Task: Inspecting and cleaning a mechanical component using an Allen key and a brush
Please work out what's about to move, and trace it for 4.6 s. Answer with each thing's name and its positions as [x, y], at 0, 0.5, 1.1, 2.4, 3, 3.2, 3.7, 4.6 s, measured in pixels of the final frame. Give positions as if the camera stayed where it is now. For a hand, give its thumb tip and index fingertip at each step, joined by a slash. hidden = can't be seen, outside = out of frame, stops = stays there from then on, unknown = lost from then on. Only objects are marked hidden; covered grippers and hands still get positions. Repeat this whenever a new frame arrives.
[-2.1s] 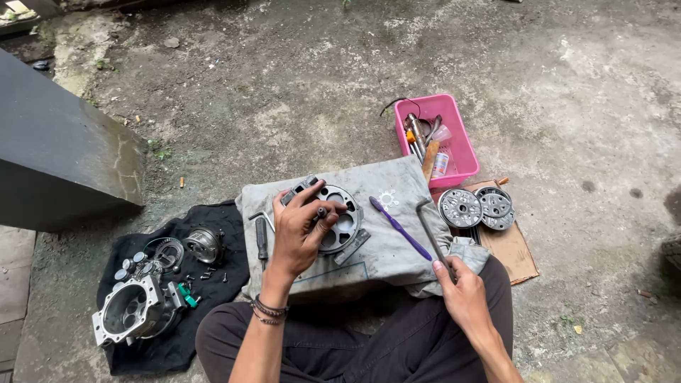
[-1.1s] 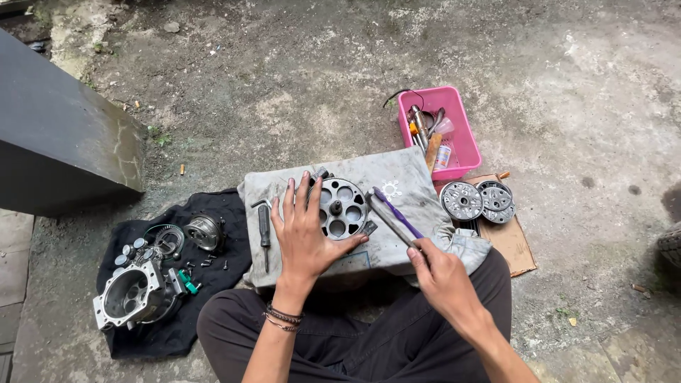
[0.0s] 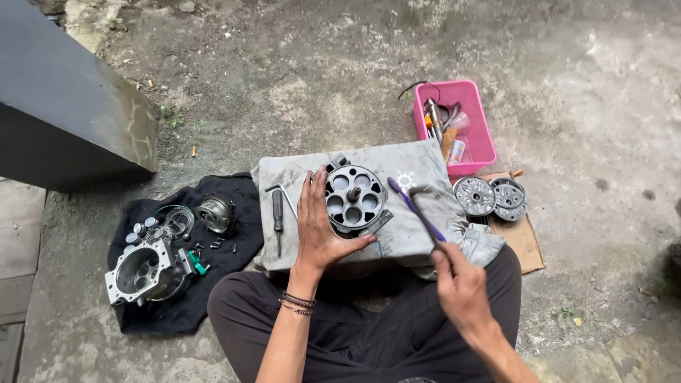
round metal compressor body with shaft: [353, 200] [355, 200] [354, 203] [327, 191] [331, 200] [339, 203] stops
large Allen key: [425, 218] [413, 219] [440, 223] [425, 234] [412, 228] [393, 218] [383, 213] [418, 196]
left hand: [377, 237]/[323, 173] [377, 241]/[326, 175] [377, 242]/[327, 179] [311, 165]/[326, 150] [320, 184]/[336, 160] [339, 192]/[351, 168] [338, 194]/[333, 165] [343, 194]/[334, 166]
right hand: [432, 256]/[428, 251] [429, 257]/[422, 251] [444, 261]/[439, 254] [429, 263]/[423, 260] [420, 259]/[412, 255] [407, 253]/[400, 243] [399, 242]/[389, 237] [423, 236]/[418, 224]

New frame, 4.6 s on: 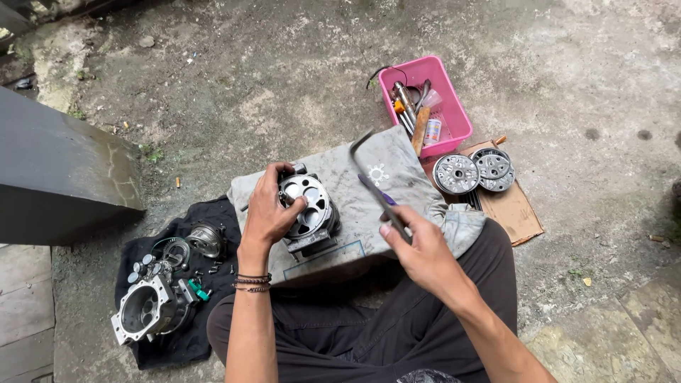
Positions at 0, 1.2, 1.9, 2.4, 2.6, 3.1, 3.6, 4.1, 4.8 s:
large Allen key: [375, 189] [368, 194] [377, 195] [363, 205] [356, 218] [357, 209] [354, 224] [377, 211] [357, 222]
right hand: [385, 231]/[381, 218] [391, 226]/[383, 236] [393, 237]/[382, 224] [382, 243]/[376, 239] [376, 248]/[373, 257] [378, 243]/[369, 246] [373, 256]/[369, 261] [386, 252]/[377, 242] [375, 256]/[371, 256]

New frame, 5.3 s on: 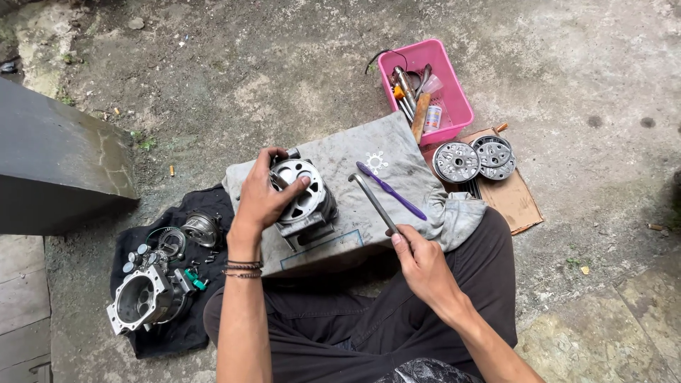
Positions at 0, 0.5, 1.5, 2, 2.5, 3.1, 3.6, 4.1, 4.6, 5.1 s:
large Allen key: [376, 204] [362, 221] [360, 198] [362, 212] [360, 189] [362, 189] [364, 193] [357, 195] [384, 178] [368, 197]
left hand: [309, 183]/[286, 160] [309, 176]/[286, 154] [307, 176]/[288, 156] [308, 175]/[288, 155] [309, 175]/[289, 156] [309, 175]/[289, 155] [310, 175]/[289, 155] [308, 174]/[289, 155] [301, 174]/[288, 154] [296, 196]/[278, 166]
right hand: [397, 239]/[386, 234] [380, 256]/[370, 256] [376, 236]/[366, 234] [382, 237]/[377, 233] [384, 222]/[372, 227] [386, 224]/[376, 233] [387, 223]/[381, 235] [378, 226]/[374, 234] [399, 211]/[392, 217] [389, 220]/[391, 214]

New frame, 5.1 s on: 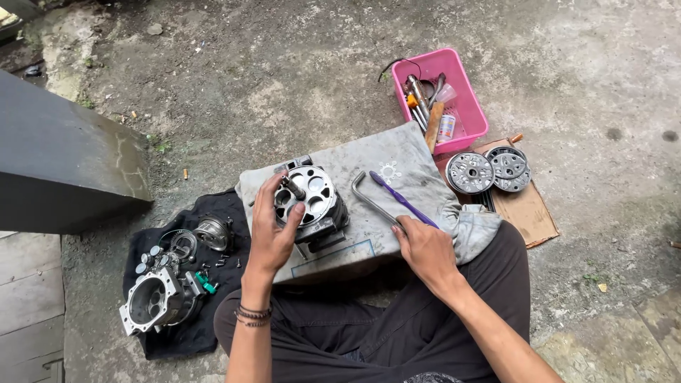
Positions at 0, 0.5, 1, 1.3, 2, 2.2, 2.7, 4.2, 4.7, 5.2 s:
round metal compressor body with shaft: [311, 202] [308, 203] [308, 203] [308, 203] [309, 204] [305, 208] [318, 213] [313, 226] [326, 222] [327, 222]
large Allen key: [376, 206] [374, 216] [378, 219] [382, 219] [382, 219] [382, 219] [382, 219] [381, 211] [388, 212] [384, 218]
left hand: [305, 204]/[287, 174] [309, 241]/[292, 225] [318, 228]/[314, 229] [317, 196]/[270, 165] [289, 185]/[295, 155] [273, 197]/[280, 165] [275, 208]/[279, 167] [284, 228]/[296, 177] [319, 213]/[332, 166] [319, 218]/[319, 158]
right hand: [396, 229]/[398, 223] [395, 234]/[396, 224] [410, 235]/[409, 227] [416, 220]/[420, 208] [421, 212]/[425, 209] [428, 210]/[427, 202] [424, 210]/[421, 204] [417, 236]/[422, 227] [419, 247]/[418, 247] [412, 253]/[415, 260]

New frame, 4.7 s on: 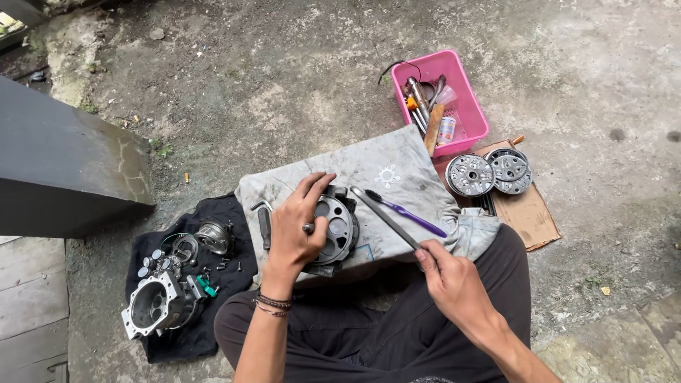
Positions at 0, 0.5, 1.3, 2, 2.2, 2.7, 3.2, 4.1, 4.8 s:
round metal compressor body with shaft: [326, 230] [327, 230] [329, 229] [328, 228] [328, 230] [326, 228] [322, 233] [299, 224] [310, 231]
large Allen key: [387, 221] [384, 228] [393, 228] [412, 217] [404, 227] [463, 212] [416, 223] [416, 217] [386, 232]
left hand: [318, 222]/[331, 174] [318, 227]/[318, 166] [321, 226]/[316, 164] [321, 226]/[316, 164] [323, 227]/[316, 163] [324, 211]/[297, 166] [333, 220]/[301, 170] [267, 214]/[283, 167] [285, 226]/[302, 178]
right hand: [420, 256]/[419, 256] [413, 262]/[416, 269] [415, 268]/[415, 269] [436, 263]/[433, 261] [424, 269]/[422, 266] [488, 289]/[486, 312] [434, 265]/[431, 274] [430, 256]/[432, 284] [410, 269]/[423, 293]

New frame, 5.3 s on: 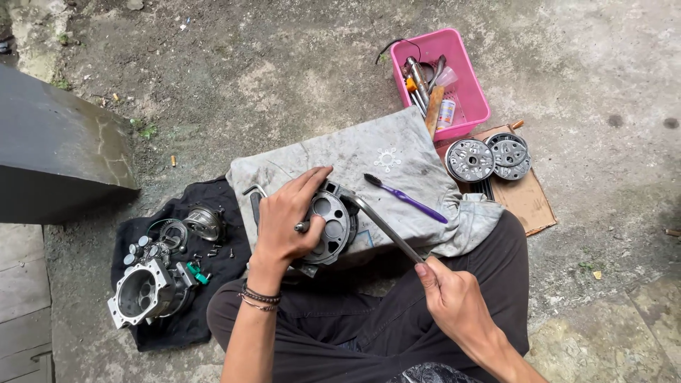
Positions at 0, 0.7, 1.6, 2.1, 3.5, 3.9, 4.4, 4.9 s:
round metal compressor body with shaft: [323, 223] [322, 221] [324, 218] [325, 222] [301, 202] [316, 191] [333, 178] [340, 157]
large Allen key: [390, 232] [395, 231] [396, 231] [400, 234] [425, 220] stops
left hand: [317, 220]/[328, 165] [322, 204]/[308, 176] [321, 206]/[312, 174] [321, 205]/[313, 172] [269, 179]/[285, 159] [293, 163]/[292, 143] [315, 144]/[304, 149] [315, 105]/[304, 143]
right hand: [419, 268]/[431, 287] [429, 271]/[437, 288] [428, 270]/[431, 277] [436, 272]/[432, 269] [439, 260]/[441, 283] stops

